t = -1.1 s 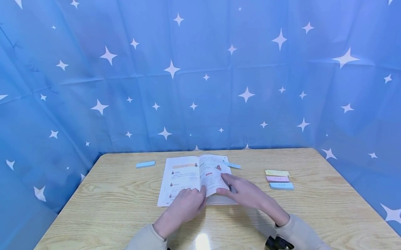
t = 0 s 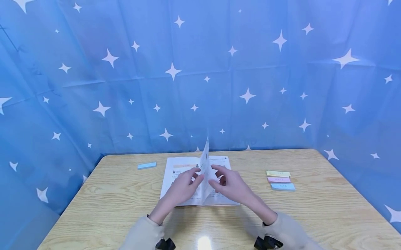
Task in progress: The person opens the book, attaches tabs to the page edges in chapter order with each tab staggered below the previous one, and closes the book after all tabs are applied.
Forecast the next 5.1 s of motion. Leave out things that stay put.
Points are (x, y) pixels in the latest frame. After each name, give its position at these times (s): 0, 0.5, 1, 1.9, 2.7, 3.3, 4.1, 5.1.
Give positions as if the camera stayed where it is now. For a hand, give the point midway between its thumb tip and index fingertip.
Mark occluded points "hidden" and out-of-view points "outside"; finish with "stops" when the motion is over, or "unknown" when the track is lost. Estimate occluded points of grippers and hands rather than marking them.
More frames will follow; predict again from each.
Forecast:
left hand: (208, 173) (202, 160) (189, 162) (174, 182) (189, 187) stops
right hand: (214, 175) (201, 182) (202, 187) (203, 192) (203, 187) (200, 166) (201, 174) (211, 214)

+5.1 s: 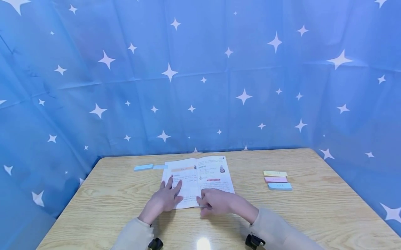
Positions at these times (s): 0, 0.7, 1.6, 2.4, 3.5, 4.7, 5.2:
yellow sticky tab pad: (275, 174) (275, 174) (275, 174) (275, 174) (273, 174) (272, 170) (264, 163)
left hand: (186, 190) (186, 190) (186, 190) (186, 190) (186, 190) (187, 188) (183, 176)
right hand: (209, 215) (204, 205) (237, 168) (272, 166) (278, 174) (275, 172) (268, 165)

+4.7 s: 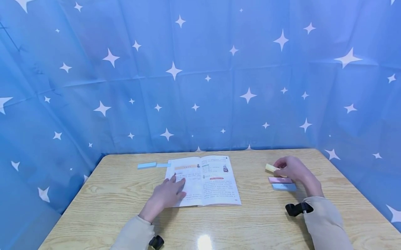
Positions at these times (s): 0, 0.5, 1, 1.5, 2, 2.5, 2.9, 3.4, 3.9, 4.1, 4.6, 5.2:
yellow sticky tab pad: (276, 170) (268, 163) (255, 158) (239, 162) (226, 172) (223, 174) (221, 174) (216, 172) (204, 168) (199, 167) (177, 162) (157, 163)
left hand: (190, 186) (187, 175) (198, 171) (207, 169) (222, 173) (224, 178) (222, 177) (217, 174) (206, 170) (199, 168) (176, 162) (156, 163)
right hand: (279, 172) (272, 165) (259, 159) (243, 164) (231, 174) (228, 177) (230, 177) (233, 174) (237, 171) stops

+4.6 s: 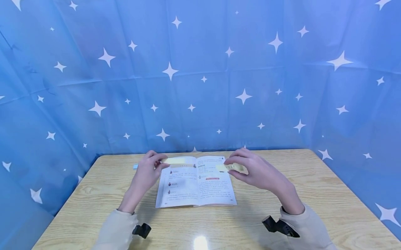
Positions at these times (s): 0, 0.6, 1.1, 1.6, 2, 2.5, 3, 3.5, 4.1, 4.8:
yellow sticky tab pad: (173, 161) (152, 163) (141, 171) (138, 174) stops
single yellow sticky tab: (230, 168) (229, 168) (228, 170) (227, 170) (227, 169) (232, 163) (234, 160) (234, 160) (235, 160) (234, 164)
left hand: (172, 162) (152, 164) (141, 172) (138, 176) (137, 173) (144, 164) (165, 160) (185, 164) (205, 169) (217, 179)
right hand: (233, 170) (232, 171) (230, 172) (230, 173) (230, 172) (233, 165) (236, 161) (238, 161) (238, 161) (236, 165)

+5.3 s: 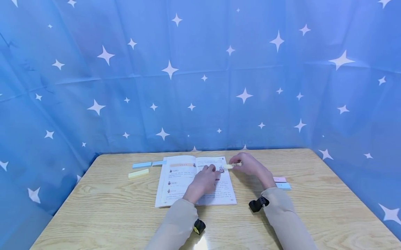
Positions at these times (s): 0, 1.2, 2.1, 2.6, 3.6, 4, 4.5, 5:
left hand: (223, 178) (227, 177) (227, 176) (227, 176) (226, 176) (219, 173) (212, 179) (203, 186)
right hand: (236, 166) (235, 168) (231, 171) (233, 171) (232, 169) (232, 171) (232, 181) (233, 192)

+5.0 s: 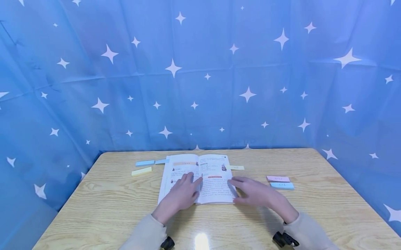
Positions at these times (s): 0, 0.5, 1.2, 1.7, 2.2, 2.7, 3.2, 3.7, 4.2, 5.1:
single yellow sticky tab: (235, 167) (235, 167) (235, 167) (234, 170) (233, 171) (231, 168) (235, 167) (233, 156) (227, 147) (210, 140)
left hand: (206, 185) (196, 193) (193, 197) (193, 196) unknown
right hand: (236, 191) (235, 196) (234, 197) (231, 199) (229, 199) (227, 190) (230, 188) (227, 180) (227, 171) (214, 173)

